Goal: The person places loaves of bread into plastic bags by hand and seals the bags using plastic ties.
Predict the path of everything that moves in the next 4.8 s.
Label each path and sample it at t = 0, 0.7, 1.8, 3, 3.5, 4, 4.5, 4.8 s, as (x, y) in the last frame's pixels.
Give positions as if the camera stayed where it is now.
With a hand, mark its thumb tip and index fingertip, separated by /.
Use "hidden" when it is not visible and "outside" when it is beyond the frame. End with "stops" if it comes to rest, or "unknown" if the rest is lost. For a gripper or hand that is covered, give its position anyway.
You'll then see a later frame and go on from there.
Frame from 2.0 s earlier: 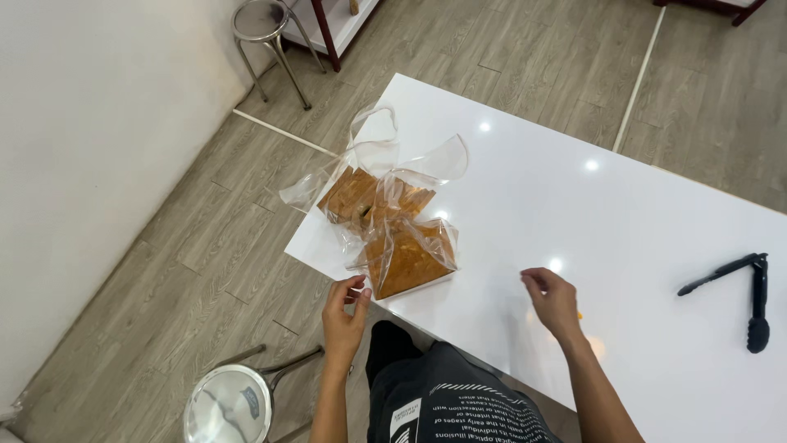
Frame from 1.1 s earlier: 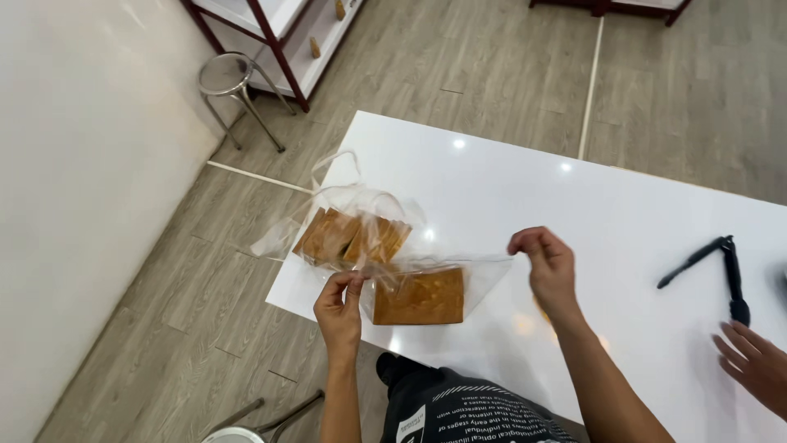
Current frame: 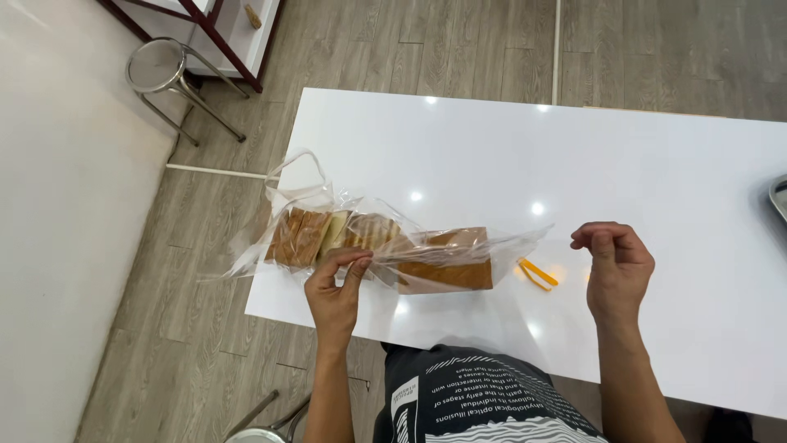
brown loaf in clear plastic bag: (444, 260) (460, 260) (471, 252) (512, 251) stops
sliced bread in clear plastic bag: (364, 236) (364, 236) (365, 243) (383, 241) (389, 248) stops
sliced bread in clear plastic bag: (298, 237) (298, 237) (298, 237) (298, 237) (298, 237) (308, 234) (300, 252) (311, 270)
left hand: (367, 257)/(366, 254) (406, 245)/(402, 244) (386, 267)/(361, 257) (351, 227)/(357, 231) (370, 244)/(358, 239) (307, 256)/(254, 240) (257, 272)/(264, 274) (272, 290)/(256, 311)
right hand: (596, 230)/(583, 231) (546, 234)/(544, 234) (531, 245)/(532, 241) (417, 274)/(428, 253) (432, 298)/(432, 273) (454, 323)/(443, 315) (463, 320)/(452, 314) (462, 314)/(452, 305)

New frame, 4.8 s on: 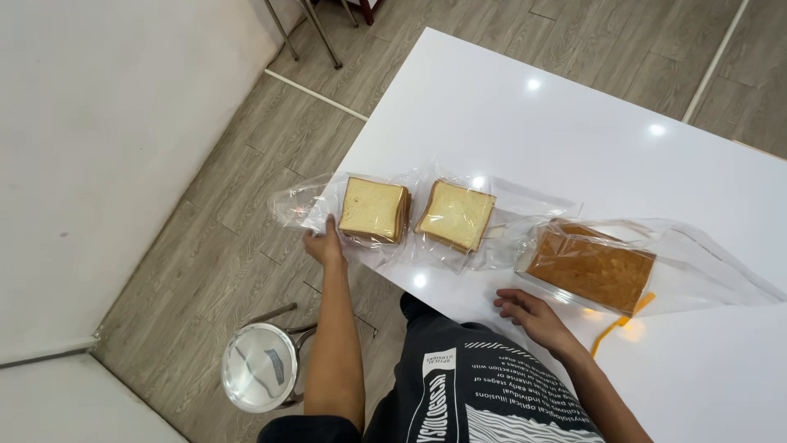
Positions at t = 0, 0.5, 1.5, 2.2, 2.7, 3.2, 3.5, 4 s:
left hand: (334, 215)/(313, 229) (349, 204)/(330, 193) (651, 322)/(752, 230) (655, 269)/(664, 267) (655, 272)/(660, 273) (670, 263)/(672, 260) (676, 272)/(686, 276) (675, 274)/(685, 275)
right hand: (505, 305)/(498, 294) (551, 334)/(539, 344) (678, 315)/(744, 274) (645, 291)/(673, 274) (688, 283)/(696, 282) (707, 292)/(707, 287) (688, 285)/(695, 280) (660, 280)/(674, 272)

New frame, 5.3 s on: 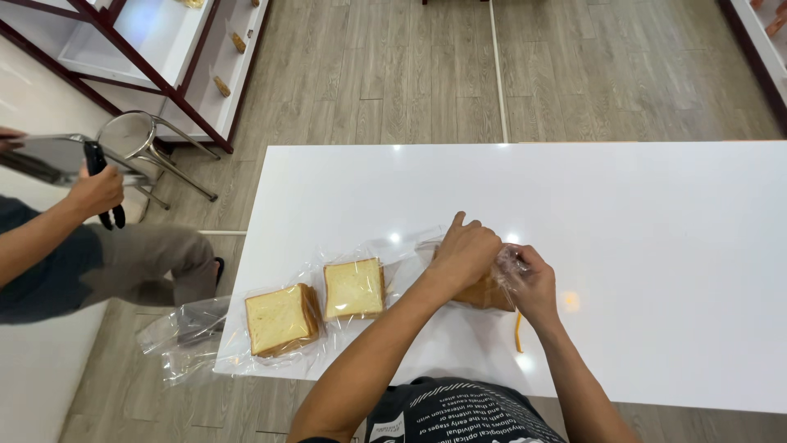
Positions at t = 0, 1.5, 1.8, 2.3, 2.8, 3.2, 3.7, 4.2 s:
brown loaf in clear plastic bag: (480, 281) (478, 288) (477, 286) (478, 285) (498, 290) (500, 290) (490, 287) (489, 290)
left hand: (480, 259)/(484, 260) (472, 260)/(482, 253) (460, 261)/(465, 259) (466, 267)/(462, 236) (486, 281)/(484, 273) (506, 273)/(497, 270) (497, 268)/(488, 265) (495, 273)/(485, 271)
right hand: (494, 263)/(499, 258) (484, 267)/(484, 263) (473, 273)/(480, 264) (481, 265)/(483, 260) (507, 259)/(507, 237) (532, 265)/(536, 227) (510, 272)/(512, 266) (488, 279)/(493, 265)

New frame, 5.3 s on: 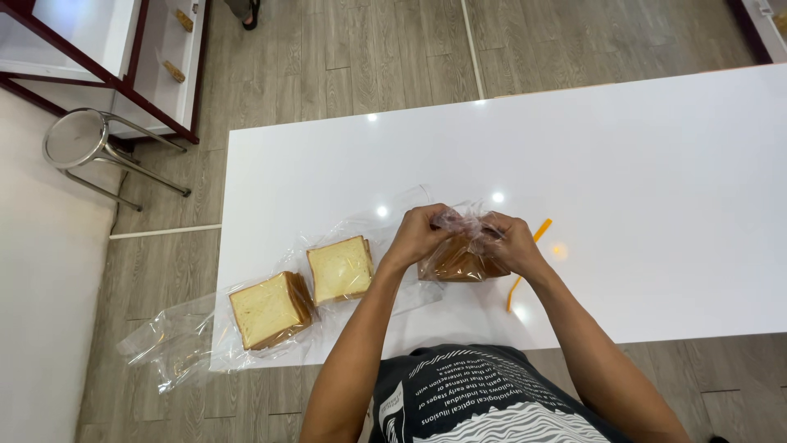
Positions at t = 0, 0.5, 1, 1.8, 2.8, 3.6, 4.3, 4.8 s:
brown loaf in clear plastic bag: (464, 252) (459, 248) (464, 253) (470, 251) (471, 256) (470, 256) (471, 253) (480, 247)
left hand: (462, 234)/(460, 223) (403, 193)/(406, 189) (436, 236)/(445, 235) (464, 235)/(457, 234) (468, 237)/(472, 218) (466, 244)/(460, 241) (472, 241)/(464, 241) (471, 245)/(466, 238)
right hand: (472, 242)/(476, 237) (473, 234)/(478, 238) (471, 241)/(478, 238) (468, 236)/(476, 239) (468, 247)/(478, 241) (478, 243)/(471, 227) (474, 235)/(478, 230) (574, 267)/(569, 269)

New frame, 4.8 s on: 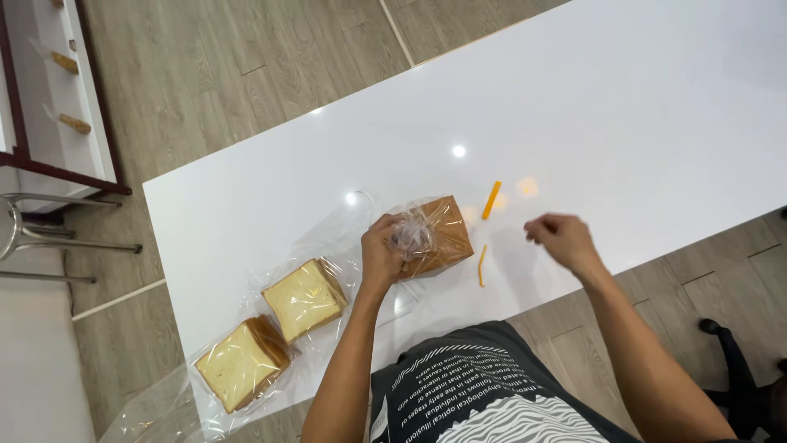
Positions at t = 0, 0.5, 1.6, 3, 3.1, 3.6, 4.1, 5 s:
brown loaf in clear plastic bag: (430, 237) (432, 239) (424, 242) (418, 247) (417, 247) (418, 244) (421, 243) (425, 247)
orange plastic tie: (481, 266) (503, 230) hidden (408, 235) (408, 236) hidden hidden hidden
left hand: (421, 238)/(414, 232) (420, 235)/(415, 235) (411, 236)/(418, 232) (409, 243)/(404, 242) (408, 242)/(405, 244) (406, 243)/(407, 244) (403, 248)/(406, 237) (436, 238)/(428, 225)
right hand: (530, 227)/(526, 230) (508, 244)/(509, 239) (428, 238)/(424, 232) (425, 237)/(424, 231) (425, 240)/(421, 229) (417, 245)/(428, 241) (428, 235)/(433, 239) (426, 233)/(422, 234)

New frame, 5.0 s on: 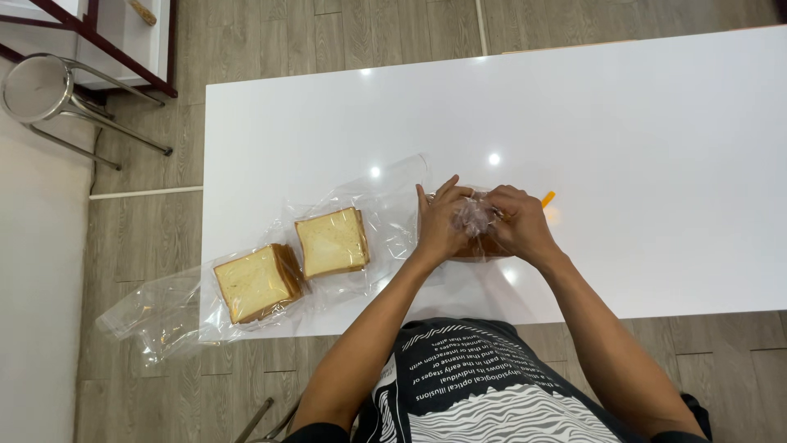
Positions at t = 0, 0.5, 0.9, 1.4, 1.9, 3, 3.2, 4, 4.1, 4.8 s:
brown loaf in clear plastic bag: (475, 228) (474, 229) (473, 228) (469, 227) (475, 226) (478, 194) (478, 194) (484, 158) (486, 151) (491, 149)
orange plastic tie: hidden hidden hidden hidden hidden (477, 186) (477, 186) (474, 145) (477, 138) (477, 138)
left hand: (487, 223)/(483, 208) (475, 227)/(478, 210) (475, 229)/(480, 205) (476, 214)/(488, 198) (469, 217)/(453, 169) (406, 257)/(389, 205) (402, 228)/(397, 192) (436, 143)/(427, 140) (427, 86)/(419, 78) (474, 83)/(471, 123)
right hand: (481, 213)/(478, 213) (491, 216)/(485, 215) (486, 220)/(484, 224) (478, 212)/(479, 209) (494, 222)/(500, 197) (578, 180)/(542, 169) (581, 200)/(541, 194) (547, 140)/(519, 141) (587, 106)/(556, 100) (466, 216)/(448, 202)

